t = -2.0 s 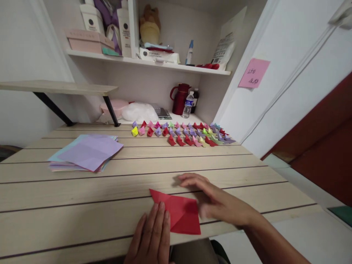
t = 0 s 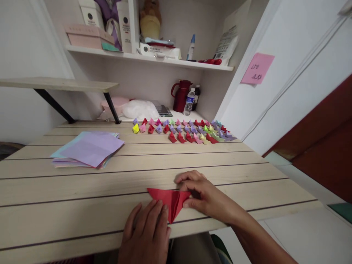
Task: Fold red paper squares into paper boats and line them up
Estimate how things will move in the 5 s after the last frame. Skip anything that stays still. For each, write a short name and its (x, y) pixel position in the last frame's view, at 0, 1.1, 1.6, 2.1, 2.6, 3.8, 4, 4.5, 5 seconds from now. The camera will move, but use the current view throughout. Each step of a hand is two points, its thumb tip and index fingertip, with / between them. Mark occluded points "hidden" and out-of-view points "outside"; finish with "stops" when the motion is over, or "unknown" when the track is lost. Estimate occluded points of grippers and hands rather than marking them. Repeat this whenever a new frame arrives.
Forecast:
red origami paper: (171, 202) (181, 181) (180, 197) (180, 209) (175, 206) (176, 202) (175, 203) (173, 215) (173, 207)
left hand: (162, 226)/(167, 211) (160, 191)/(167, 188) (172, 215)/(178, 205) (172, 236)/(174, 213) (170, 235)/(174, 223) (163, 232)/(182, 212) (164, 235)/(181, 214) (163, 240)/(173, 235) (151, 191)/(152, 182)
right hand: (180, 203)/(183, 200) (186, 175)/(192, 138) (193, 188)/(192, 196) (198, 205)/(191, 210) (182, 196)/(189, 197) (192, 263)/(184, 210) (192, 257)/(185, 208) (184, 244)/(182, 206) (183, 195)/(190, 198)

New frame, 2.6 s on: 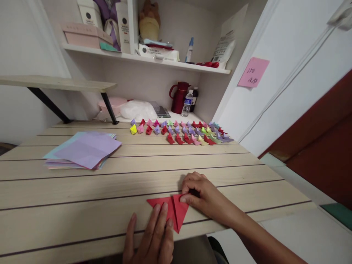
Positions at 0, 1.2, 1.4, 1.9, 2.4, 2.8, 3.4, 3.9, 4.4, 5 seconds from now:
red origami paper: (173, 209) (173, 205) (172, 205) (170, 218) (170, 210) (161, 169) (166, 171) (160, 163) (153, 153) (155, 151)
left hand: (167, 239)/(171, 226) (160, 236)/(180, 215) (161, 239)/(179, 218) (159, 244)/(170, 239) (147, 194)/(149, 184) (152, 150)/(156, 152) (162, 160)/(159, 160) (155, 150)/(150, 162) (151, 148)/(149, 155) (150, 147)/(147, 154)
right hand: (179, 198)/(186, 199) outside/(182, 213) (190, 262)/(183, 211) (181, 248)/(179, 209) (181, 198)/(188, 201) (167, 163)/(171, 160) (169, 161)/(174, 160) (167, 140)/(165, 153) (166, 148)/(160, 131) (158, 159)/(152, 139)

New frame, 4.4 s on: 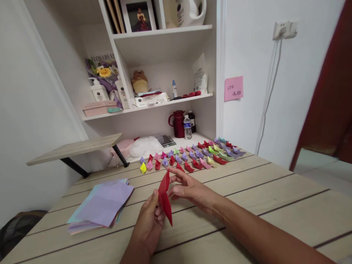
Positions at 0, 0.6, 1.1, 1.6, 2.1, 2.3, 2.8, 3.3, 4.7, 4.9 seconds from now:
red origami paper: (164, 196) (166, 193) (170, 195) (176, 198) (177, 198) (178, 202) (180, 218) (185, 220) (199, 222) (203, 226)
left hand: (161, 190)/(162, 197) (160, 189)/(160, 197) (164, 190)/(161, 200) (168, 192)/(165, 206) (169, 192)/(165, 208) (168, 191)/(166, 207) (165, 207)/(166, 194) (168, 215)/(178, 209) (179, 240)/(194, 215) (180, 240)/(198, 221)
right hand: (173, 190)/(166, 169) (168, 204)/(160, 181) (173, 200)/(166, 186) unknown

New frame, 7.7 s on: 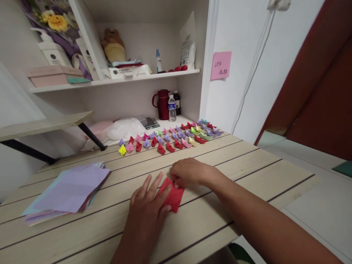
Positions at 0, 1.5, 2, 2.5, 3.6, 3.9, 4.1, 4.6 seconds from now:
red origami paper: (172, 195) (178, 255) (202, 234) (183, 228) (180, 242) (178, 234) (176, 235) (177, 230)
left hand: (163, 203)/(170, 187) outside/(173, 238) unknown
right hand: (177, 186)/(177, 184) (188, 259)/(171, 246) (201, 252)/(200, 240) (221, 222)/(212, 195) (196, 253)/(186, 240) (188, 234)/(186, 232) (186, 223)/(186, 227) (189, 224)/(184, 220)

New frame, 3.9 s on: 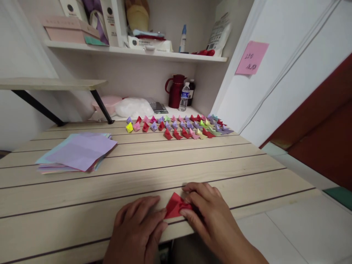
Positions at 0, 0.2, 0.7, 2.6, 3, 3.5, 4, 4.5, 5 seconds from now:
red origami paper: (176, 207) (174, 207) (175, 204) (172, 207) (152, 151) (156, 148) (160, 145) (162, 146) (163, 145)
left hand: (162, 226)/(167, 210) (158, 221)/(163, 209) (192, 248)/(191, 220) (169, 205)/(168, 210) (156, 145)/(155, 148) (154, 142)/(159, 146) (160, 143)/(162, 146) stops
right hand: (186, 209)/(184, 206) (185, 199)/(184, 203) (187, 202)/(183, 198) (192, 190)/(186, 183) (155, 141)/(154, 147) (159, 143)/(162, 150) (164, 142)/(165, 148) (165, 142)/(164, 146) (165, 141)/(165, 145)

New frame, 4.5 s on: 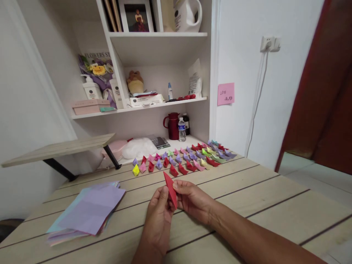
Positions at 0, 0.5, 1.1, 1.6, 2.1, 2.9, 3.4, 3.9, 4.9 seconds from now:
red origami paper: (171, 190) (172, 189) (172, 195) (180, 191) (180, 191) (181, 190) (175, 195) (168, 190) (166, 187)
left hand: (166, 187)/(171, 188) (168, 186)/(172, 190) (158, 182)/(159, 174) (171, 184)/(170, 181) (174, 185)/(172, 179) (176, 186)/(174, 178) (174, 187)/(171, 181) (171, 189)/(171, 191) (166, 192)/(167, 196)
right hand: (173, 186)/(173, 189) (173, 185)/(173, 188) (172, 189)/(172, 192) (175, 187)/(173, 191) (174, 186)/(173, 189) (175, 186)/(173, 189) (172, 185)/(176, 192) (175, 178)/(174, 174) (170, 193)/(167, 184)

